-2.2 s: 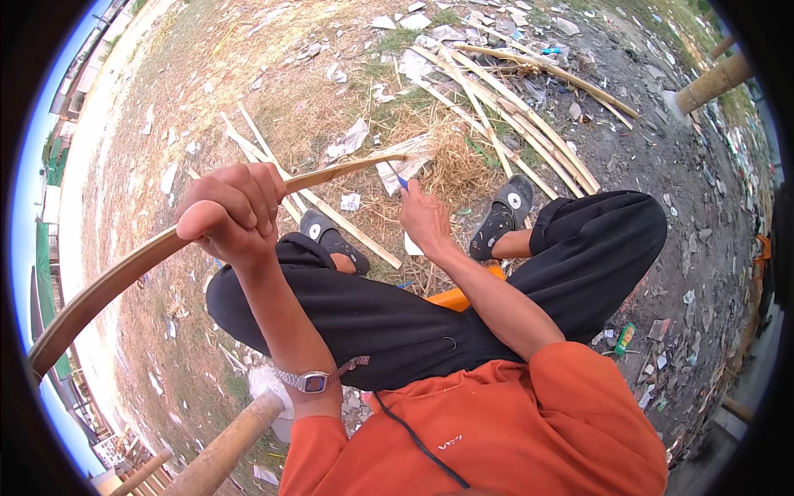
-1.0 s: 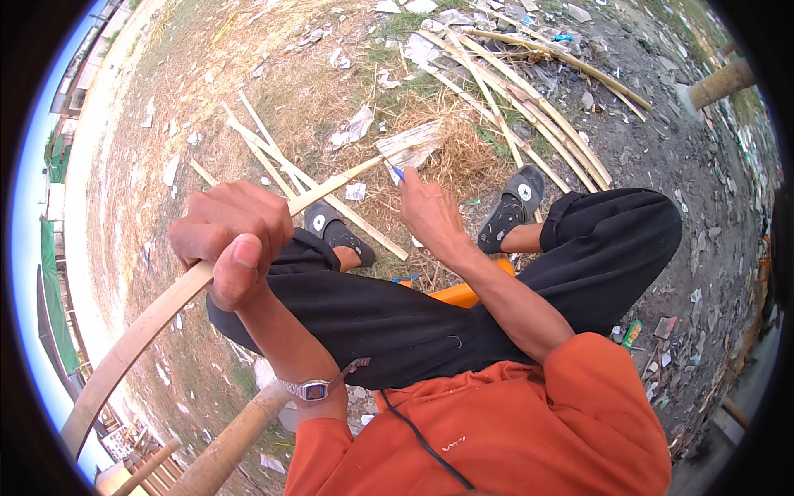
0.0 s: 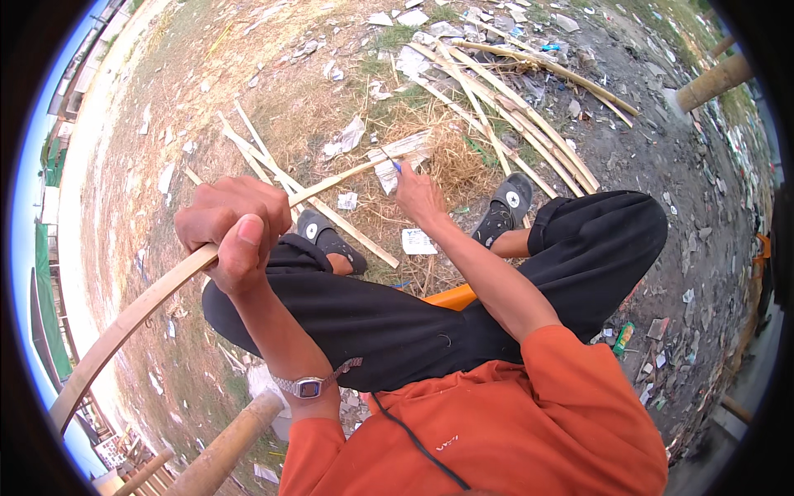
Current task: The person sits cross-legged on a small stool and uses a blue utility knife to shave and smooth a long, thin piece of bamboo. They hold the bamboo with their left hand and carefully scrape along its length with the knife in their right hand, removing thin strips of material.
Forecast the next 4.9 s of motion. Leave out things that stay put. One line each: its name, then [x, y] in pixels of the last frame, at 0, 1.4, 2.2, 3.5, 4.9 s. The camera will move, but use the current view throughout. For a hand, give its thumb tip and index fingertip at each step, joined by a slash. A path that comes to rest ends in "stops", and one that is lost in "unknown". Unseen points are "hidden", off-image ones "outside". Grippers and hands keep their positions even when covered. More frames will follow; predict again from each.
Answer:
long split bamboo strip: [298, 197] [211, 210] [239, 217] [286, 192] [286, 184]
blue utility knife: [399, 170] [434, 148] [394, 172] [396, 172] [427, 169]
left hand: [251, 217]/[234, 248] [212, 174]/[222, 226] [219, 184]/[225, 236] [221, 186]/[225, 236] [207, 182]/[221, 233]
right hand: [399, 172]/[406, 173] [424, 150]/[426, 148] [390, 176]/[398, 175] [397, 181]/[404, 181] [424, 168]/[426, 166]

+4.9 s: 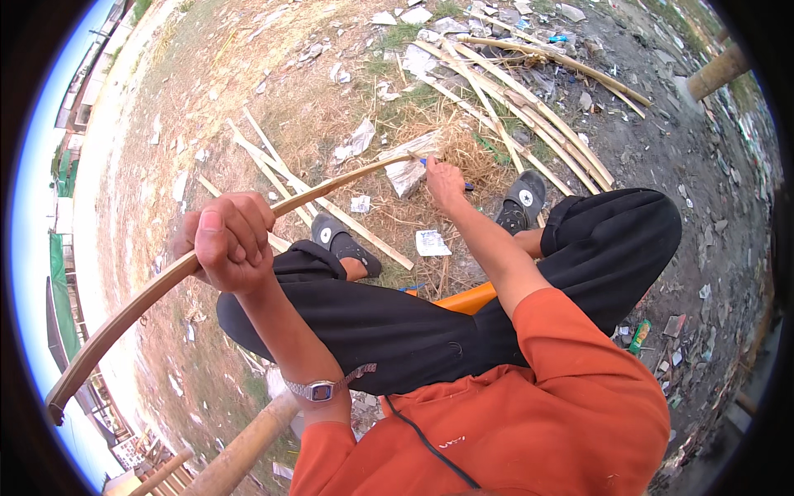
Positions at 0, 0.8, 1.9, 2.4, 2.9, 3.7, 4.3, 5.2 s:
long split bamboo strip: [283, 207] [283, 220] [299, 241] [303, 229] [310, 226] [300, 215] [282, 207] [282, 231]
blue utility knife: [437, 170] [444, 167] [396, 198] [402, 182] [420, 176] [419, 172] [443, 144] [372, 186]
left hand: [206, 212]/[225, 257] [217, 223]/[230, 266] [274, 260]/[255, 283] [264, 250]/[246, 273] [263, 250]/[249, 275] [244, 244]/[237, 278] [223, 203]/[234, 248] [215, 198]/[237, 249]
right hand: [434, 170]/[435, 167] [445, 179]/[452, 178] [401, 205]/[409, 202] [402, 191]/[411, 191] [412, 184]/[418, 184] [416, 175]/[423, 175] [436, 149]/[441, 144] [388, 203]/[391, 193]

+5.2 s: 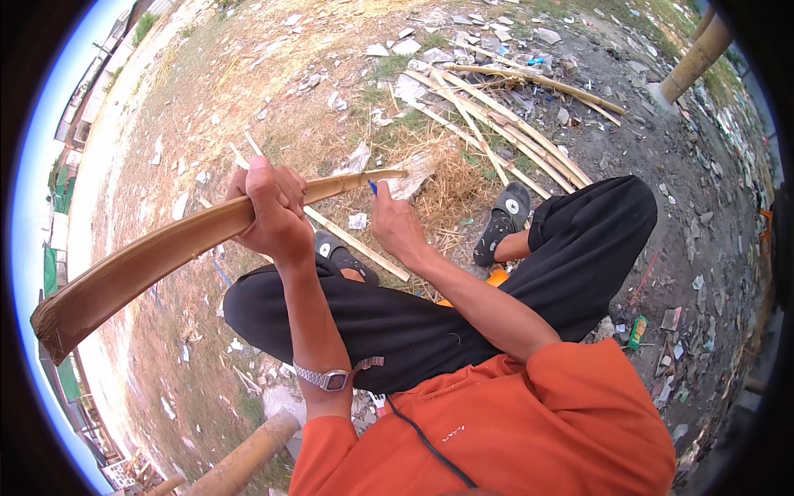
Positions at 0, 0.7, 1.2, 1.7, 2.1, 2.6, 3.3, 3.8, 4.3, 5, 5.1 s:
long split bamboo strip: [310, 191] [312, 183] [332, 176] [317, 171] [297, 174] [325, 171] [351, 154] [329, 151] [321, 163] [319, 157] [320, 153]
blue utility knife: [376, 191] [392, 185] [447, 194] [396, 177] [394, 176] [402, 181] [434, 195] [400, 163] [444, 202] [421, 192] [419, 182]
left hand: [256, 156]/[268, 204] [251, 154]/[265, 198] [276, 143]/[285, 190] [251, 140]/[265, 184] [232, 144]/[244, 184] [272, 134]/[281, 183] [294, 124]/[298, 174] [261, 126]/[272, 168] [254, 134]/[262, 180] [248, 135]/[260, 177] [242, 132]/[255, 176]
right hand: [390, 206]/[393, 197] [399, 193]/[401, 186] [442, 200]/[449, 200] [396, 192]/[400, 189] [399, 194]/[400, 188] [400, 190]/[408, 194] [432, 204]/[436, 200] [401, 173]/[403, 183] [435, 201]/[442, 208] [422, 198]/[427, 206] [421, 190]/[425, 196]

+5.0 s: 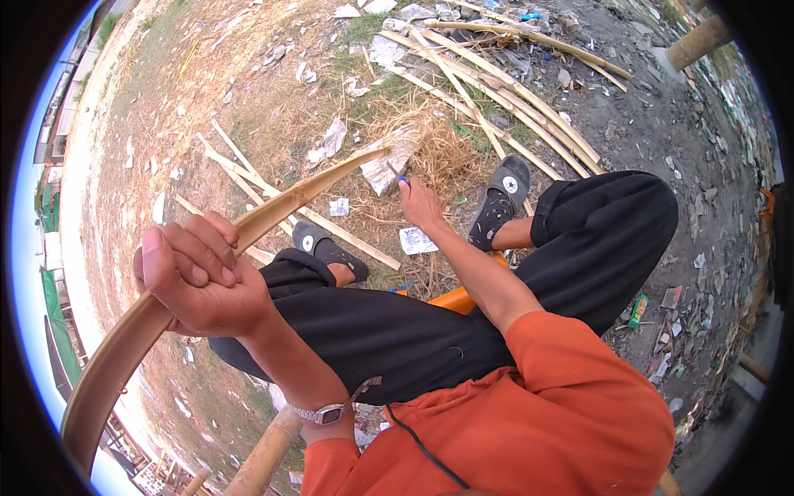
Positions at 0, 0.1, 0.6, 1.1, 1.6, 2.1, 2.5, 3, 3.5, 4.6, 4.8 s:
long split bamboo strip: [251, 226] [253, 215] [247, 218] [242, 215] [240, 222] [232, 235] [237, 237] [241, 240] [238, 245] [262, 246] [244, 252]
blue utility knife: [404, 184] [401, 173] [437, 185] stops
green plastic scrap: [460, 129] [460, 129] [460, 129] [460, 129] [486, 127] [490, 100] [529, 97] [582, 110] [699, 107] hidden hidden
left hand: [152, 232]/[186, 277] [144, 230]/[180, 278] [136, 246]/[177, 289] [147, 242]/[182, 283] [150, 238]/[188, 288] [157, 232]/[190, 278] [163, 223]/[194, 275] [163, 221]/[194, 273] [163, 222]/[192, 272] [174, 209]/[194, 269] [160, 222]/[182, 275]
right hand: [407, 181]/[413, 188] [405, 173]/[409, 177] [488, 150]/[487, 146] [482, 155]/[487, 143] [504, 138]/[505, 138] [506, 96]/[510, 92] [537, 96]/[541, 95] [580, 96]/[587, 101] [691, 117]/[688, 120] [579, 467]/[575, 466] [686, 394]/[679, 394]

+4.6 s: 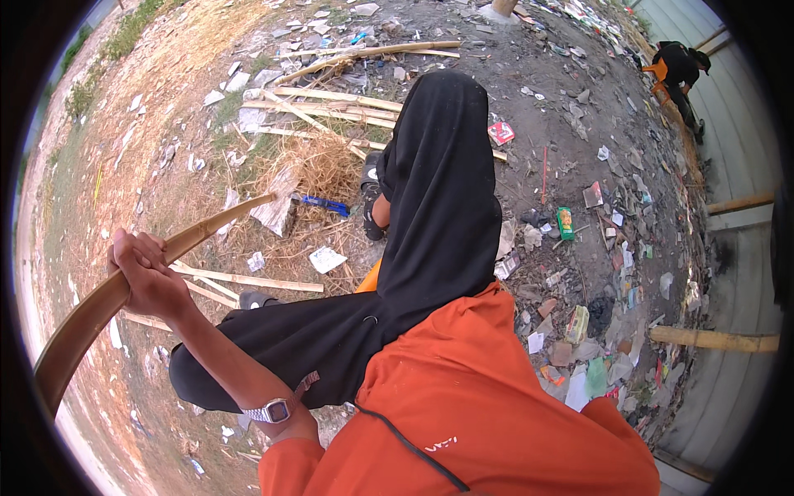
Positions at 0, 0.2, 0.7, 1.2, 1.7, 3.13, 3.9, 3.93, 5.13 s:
long split bamboo strip: [176, 244] [166, 252] [153, 241] [147, 241] [152, 240] [150, 261] [157, 251] [157, 251] [161, 246]
blue utility knife: [323, 203] [323, 203] [323, 203] [333, 150] [288, 211] [246, 209] [276, 219] [272, 217] [258, 215]
left hand: [121, 229]/[136, 269] [113, 240]/[129, 276] [105, 255]/[125, 282] [103, 254]/[124, 281] [107, 241]/[128, 273] [98, 262]/[132, 291] [107, 261]/[138, 294] [106, 262]/[137, 294] [115, 269]/[148, 302]
right hand: [606, 384]/[602, 385] [649, 249]/[643, 254] [326, 193]/[334, 186] [348, 157]/[353, 152] [286, 218]/[295, 212] [254, 220]/[265, 220] [275, 230]/[285, 228] [273, 228]/[282, 226] [264, 226]/[270, 221]

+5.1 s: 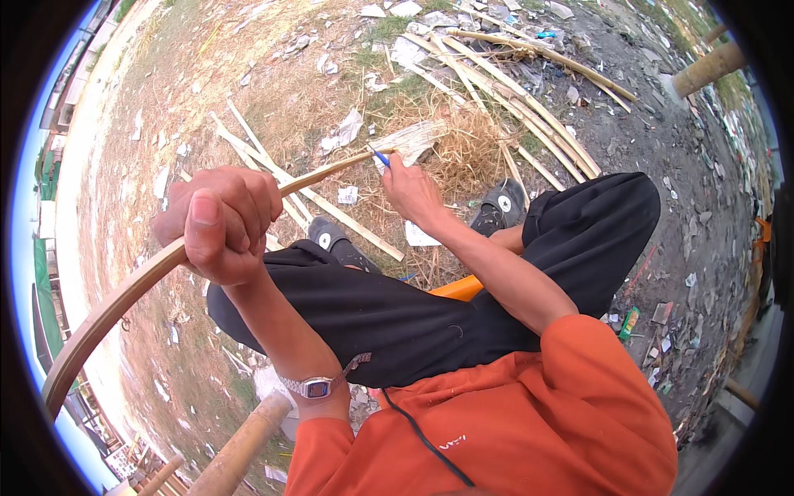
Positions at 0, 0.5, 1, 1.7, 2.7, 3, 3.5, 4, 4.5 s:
long split bamboo strip: [287, 188] [289, 191] [267, 186] [255, 187] [258, 185] [259, 182] [265, 172] [272, 172] [270, 177]
blue utility knife: [385, 161] [390, 166] [382, 158] [419, 174] [383, 166] [381, 164] [395, 162] [394, 157] [426, 159]
left hand: [196, 201]/[231, 251] [193, 205]/[230, 253] [162, 202]/[204, 249] [153, 201]/[190, 240] [157, 193]/[195, 240] [161, 190]/[199, 237] [166, 190]/[209, 239] stops
right hand: [387, 178]/[396, 175] [393, 171]/[402, 174] [387, 163]/[396, 166] [420, 181]/[426, 183] [385, 167]/[395, 167] [387, 163]/[395, 165] [397, 170]/[405, 170] [399, 168]/[404, 166] [419, 158]/[420, 155]

